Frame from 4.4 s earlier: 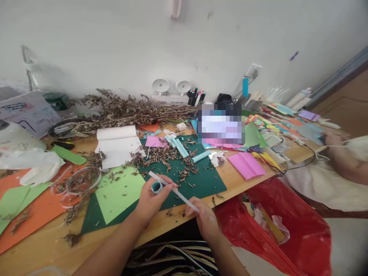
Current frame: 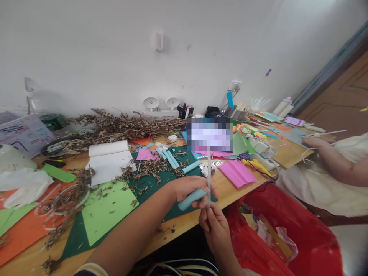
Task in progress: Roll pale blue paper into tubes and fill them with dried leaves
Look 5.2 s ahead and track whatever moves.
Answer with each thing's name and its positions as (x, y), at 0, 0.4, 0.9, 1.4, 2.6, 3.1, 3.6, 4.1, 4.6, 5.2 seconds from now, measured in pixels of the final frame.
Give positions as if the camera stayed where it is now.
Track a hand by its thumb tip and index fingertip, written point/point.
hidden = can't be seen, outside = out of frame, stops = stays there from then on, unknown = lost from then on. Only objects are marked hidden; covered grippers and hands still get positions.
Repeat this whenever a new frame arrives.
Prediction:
pale blue paper tube: (192, 199) (184, 187) (167, 182) (182, 206) (179, 203) (181, 184) (183, 167) (165, 186) (160, 196) (160, 193)
long translucent plastic stick: (209, 176) (205, 199) (277, 201) (284, 188) (333, 215) hidden hidden hidden hidden hidden
left hand: (209, 192)/(218, 196) (196, 169)/(199, 174) (168, 168)/(170, 166) (185, 207)/(186, 209) (184, 203)/(183, 213) unknown
right hand: (208, 207)/(203, 206) (213, 222)/(206, 220) (238, 206)/(239, 200) (269, 196)/(268, 194) (307, 222)/(304, 222) unknown

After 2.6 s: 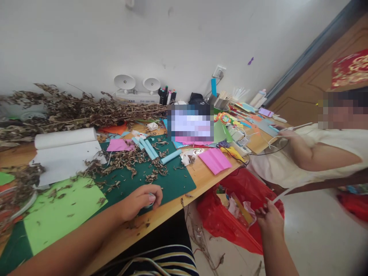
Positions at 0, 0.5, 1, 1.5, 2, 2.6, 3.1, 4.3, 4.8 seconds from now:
pale blue paper tube: (152, 199) (155, 178) (157, 159) (134, 182) (129, 193) (128, 190) (126, 186) (133, 181) (164, 172)
long translucent plastic stick: (286, 192) hidden hidden hidden hidden hidden hidden hidden (268, 139)

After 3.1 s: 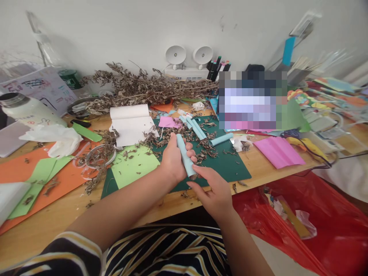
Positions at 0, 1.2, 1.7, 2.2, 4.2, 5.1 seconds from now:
pale blue paper tube: (186, 156) (197, 152) (228, 148) (226, 166) (212, 176) (216, 178)
long translucent plastic stick: hidden hidden outside (340, 147) hidden hidden
left hand: (175, 135)/(185, 142) (186, 129)/(200, 135) (236, 154)/(233, 143) (234, 177)/(229, 163) (217, 186)/(215, 173) (217, 185)/(216, 173)
right hand: (191, 181)/(191, 168) (238, 191)/(235, 182) outside (357, 127)/(362, 132) unknown

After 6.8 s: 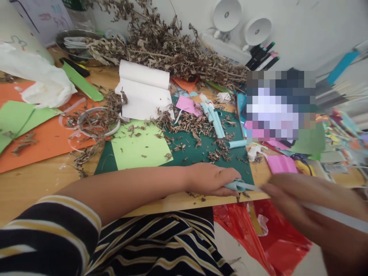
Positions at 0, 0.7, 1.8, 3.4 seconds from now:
pale blue paper tube: (235, 186) (223, 175) (206, 163) (223, 172)
long translucent plastic stick: hidden (313, 176) (236, 181) hidden
left hand: (236, 198)/(234, 183) (231, 187)/(228, 174) (204, 149)/(207, 157) (242, 189)/(232, 177)

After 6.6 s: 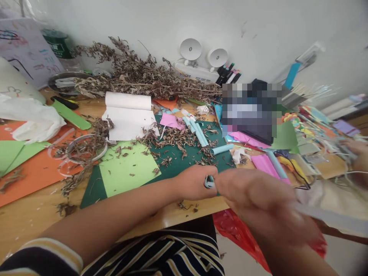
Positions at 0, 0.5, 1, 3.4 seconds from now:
long translucent plastic stick: (305, 209) (299, 205) (324, 190) hidden
right hand: (279, 189)/(271, 215) (292, 213)/(259, 213) (274, 197)/(259, 202) unknown

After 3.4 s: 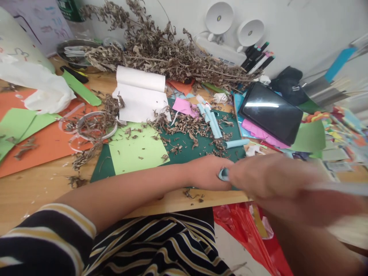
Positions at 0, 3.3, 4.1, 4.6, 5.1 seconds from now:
pale blue paper tube: (224, 175) (227, 181) (221, 198) (268, 188) (225, 177)
long translucent plastic stick: hidden hidden hidden (253, 170) (281, 174)
left hand: (231, 187)/(229, 185) (230, 195)/(226, 190) (225, 206)/(220, 201) (270, 157)/(263, 151) (221, 147)/(219, 144)

